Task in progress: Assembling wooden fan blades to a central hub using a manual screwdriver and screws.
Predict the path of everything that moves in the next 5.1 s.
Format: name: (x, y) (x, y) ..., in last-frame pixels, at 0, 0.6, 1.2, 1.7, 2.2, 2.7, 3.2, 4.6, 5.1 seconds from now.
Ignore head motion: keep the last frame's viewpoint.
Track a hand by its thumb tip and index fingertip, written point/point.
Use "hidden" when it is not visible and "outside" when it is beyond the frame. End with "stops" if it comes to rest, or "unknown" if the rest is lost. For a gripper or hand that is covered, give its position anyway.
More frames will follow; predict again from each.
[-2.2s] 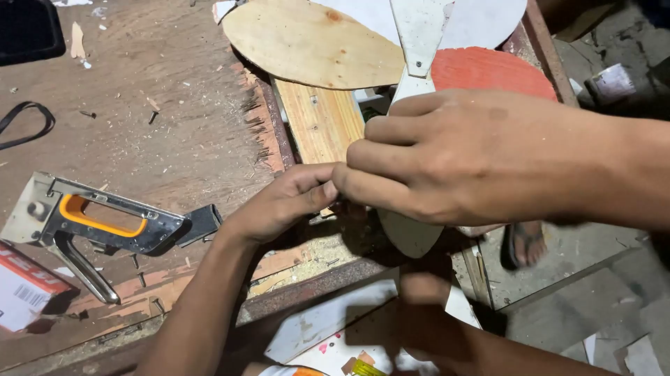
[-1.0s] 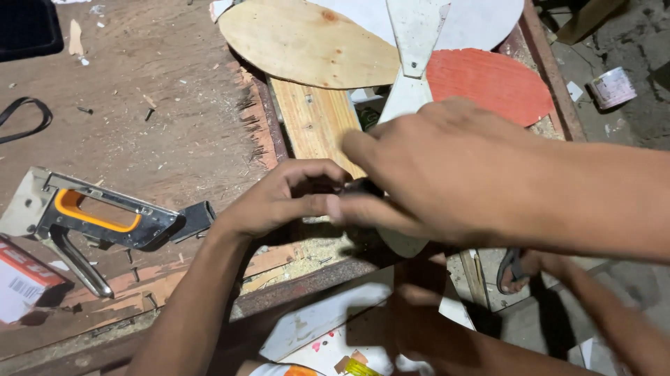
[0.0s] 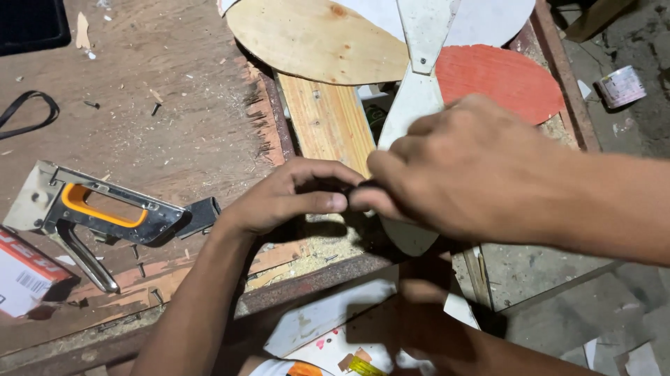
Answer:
black-handled screwdriver: (363, 189) (355, 198) (359, 195) (370, 175) (372, 181) (353, 192) (364, 185) hidden (342, 195)
left hand: (344, 208)/(367, 197) (343, 207)/(366, 194) (345, 203)/(363, 187) (341, 197)/(357, 176) (346, 202)/(361, 181) (342, 197)/(360, 179) (343, 199)/(365, 191) (330, 205)/(355, 204) (358, 212)/(327, 192)
right hand: (359, 208)/(416, 185) (361, 201)/(413, 184) (394, 167)/(409, 172) (381, 187)/(436, 159) (380, 193)/(422, 165) (381, 295)/(384, 184) (380, 214)/(414, 149) (355, 215)/(373, 202) (406, 206)/(386, 191)

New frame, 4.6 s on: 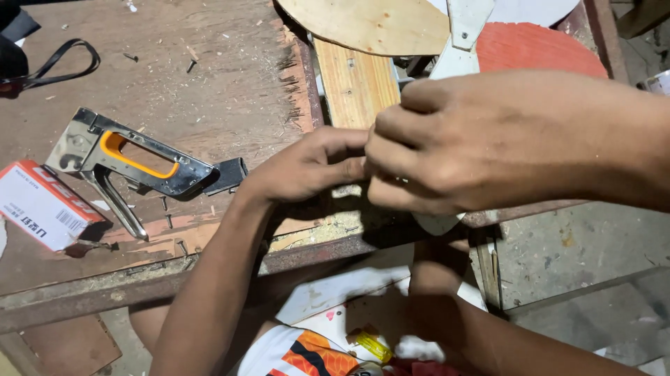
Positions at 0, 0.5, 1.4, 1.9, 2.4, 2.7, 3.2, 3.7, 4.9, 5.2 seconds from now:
black-handled screwdriver: hidden (377, 161) (388, 153) (373, 150) (405, 172) (400, 175) (388, 140) hidden hidden hidden
left hand: (367, 169)/(389, 173) (394, 179)/(362, 158) (391, 175)/(360, 159) (373, 154)/(387, 156) (382, 188)/(390, 158) (399, 178)/(394, 171) (360, 172)/(380, 140) (357, 166)/(371, 157) (335, 172)/(348, 165) (368, 184)/(363, 192)
right hand: (393, 179)/(412, 168) (442, 178)/(423, 161) (368, 144)/(464, 171) (420, 159)/(394, 158) (400, 147)/(499, 143) (413, 169)/(499, 183) (399, 233)/(387, 174) (411, 170)/(377, 136) (410, 149)/(388, 144) (372, 178)/(359, 175)

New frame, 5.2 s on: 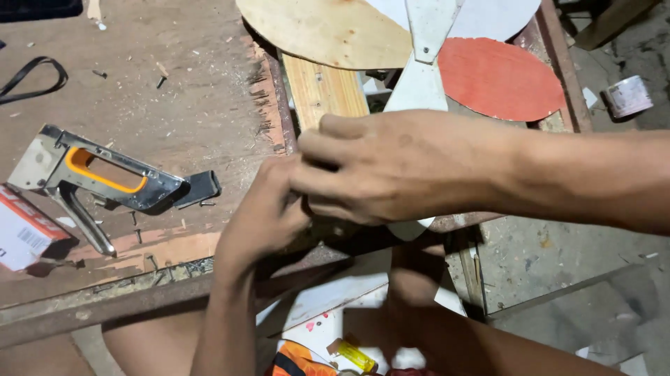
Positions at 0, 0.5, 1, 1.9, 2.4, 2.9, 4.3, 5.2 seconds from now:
black-handled screwdriver: hidden hidden (336, 158) hidden hidden (352, 177) (307, 231) (306, 232)
left hand: (334, 191)/(330, 199) (336, 171)/(326, 158) (361, 167)/(317, 173) (338, 175)/(341, 151) (347, 175)/(336, 150) (330, 189)/(330, 182) (141, 255)/(142, 244) (131, 242)/(101, 226)
right hand: (330, 185)/(319, 183) (391, 180)/(333, 143) (347, 185)/(362, 139) (392, 169)/(371, 150) (401, 158)/(373, 149) (337, 198)/(329, 173) (328, 245)/(326, 235) (324, 246)/(323, 242)

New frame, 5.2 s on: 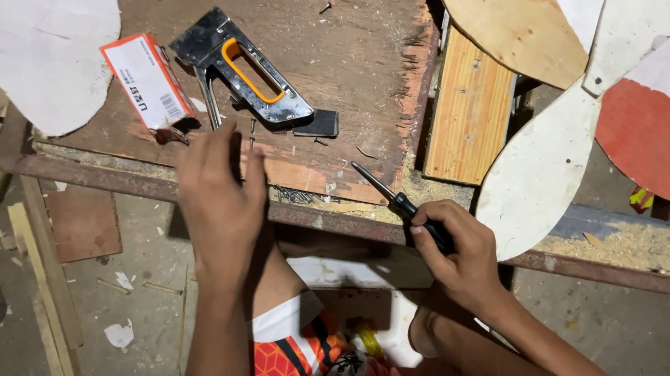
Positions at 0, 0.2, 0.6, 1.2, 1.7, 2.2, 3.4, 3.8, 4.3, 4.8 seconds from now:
black-handled screwdriver: (403, 207) (404, 207) (405, 206) (409, 209) (409, 209) (409, 209) (417, 212) stops
left hand: (254, 146)/(237, 120) (262, 133)/(238, 104) (272, 155)/(272, 146) (321, 165)/(291, 131) (332, 169)/(324, 158) (342, 177)/(338, 180) (333, 128)/(342, 136) (289, 196)/(309, 194) (296, 203)/(308, 187) (309, 199)/(308, 194)
right hand: (417, 227)/(415, 223) (417, 228)/(415, 224) (417, 228)/(415, 225) (421, 228)/(419, 225) (420, 229)/(418, 225) (422, 229)/(419, 225) (430, 236)/(425, 231) stops

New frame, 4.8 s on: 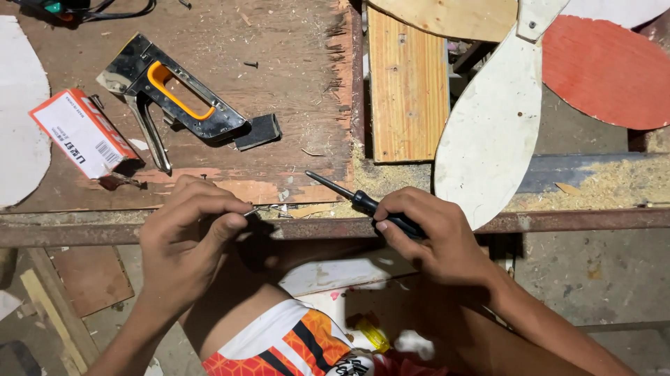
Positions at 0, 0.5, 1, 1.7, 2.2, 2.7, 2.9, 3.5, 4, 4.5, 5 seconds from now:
left hand: (242, 216)/(246, 211) (235, 219)/(240, 202) (227, 224)/(238, 215) (226, 225)/(260, 211) (244, 199)/(250, 194) (288, 182)/(286, 170) (281, 186)/(281, 173) (189, 221)/(195, 208) (237, 221)/(246, 210) (242, 224)/(250, 215) (257, 227)/(243, 224)

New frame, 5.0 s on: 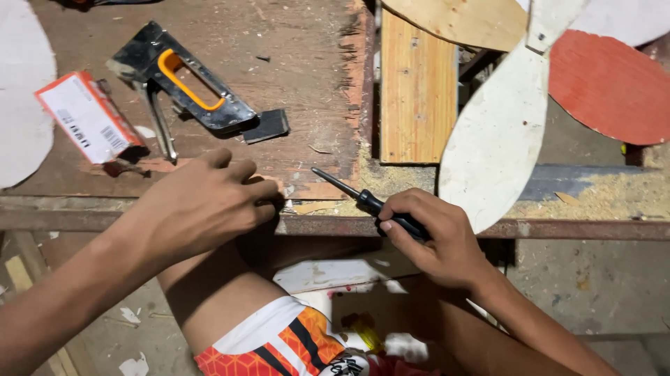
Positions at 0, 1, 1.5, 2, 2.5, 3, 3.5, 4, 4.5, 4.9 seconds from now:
black-handled screwdriver: (370, 203) (369, 201) (363, 201) (365, 201) (364, 203) (364, 202) (368, 203) (371, 206) (367, 205) (468, 177)
small metal screw: hidden (308, 216) (331, 217) (352, 219) (357, 218) (354, 218) (351, 205) (349, 193) (367, 162) (380, 140)
left hand: (261, 220)/(247, 216) (299, 224)/(308, 191) (351, 230)/(354, 216) (342, 221)/(354, 214) (355, 222)/(348, 220) (355, 224)/(345, 222) (355, 213)/(350, 205) (361, 197)/(351, 183) (364, 157)/(369, 148) (376, 140)/(382, 124)
right hand: (386, 224)/(382, 218) (386, 221)/(381, 215) (378, 224)/(378, 217) (381, 224)/(379, 218) (380, 224)/(380, 218) (380, 224)/(379, 218) (382, 223)/(379, 218) (382, 223)/(379, 217) (382, 223)/(379, 218) (484, 181)/(495, 164)

